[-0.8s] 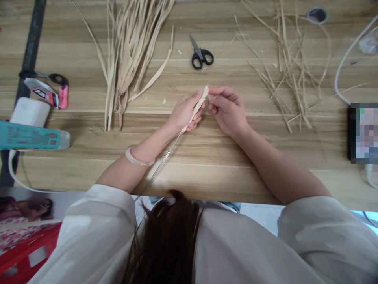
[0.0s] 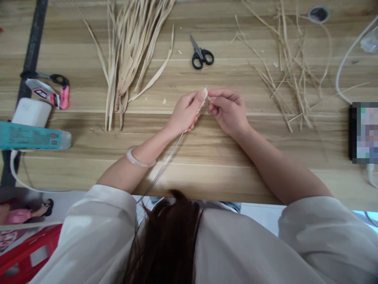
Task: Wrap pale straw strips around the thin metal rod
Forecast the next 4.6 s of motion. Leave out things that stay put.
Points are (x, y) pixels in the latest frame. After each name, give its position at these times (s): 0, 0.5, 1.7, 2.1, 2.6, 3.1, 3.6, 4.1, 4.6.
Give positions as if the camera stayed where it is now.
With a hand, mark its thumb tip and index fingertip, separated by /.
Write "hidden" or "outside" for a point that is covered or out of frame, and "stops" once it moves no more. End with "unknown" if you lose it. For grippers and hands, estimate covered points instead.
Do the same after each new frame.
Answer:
left hand: (207, 88)/(203, 106) (203, 90)/(205, 104) (201, 88)/(203, 105) (203, 89)/(203, 108) (204, 84)/(203, 109) (204, 83)/(202, 108) (214, 95)/(209, 110) (206, 88)/(205, 106) (205, 87)/(204, 105)

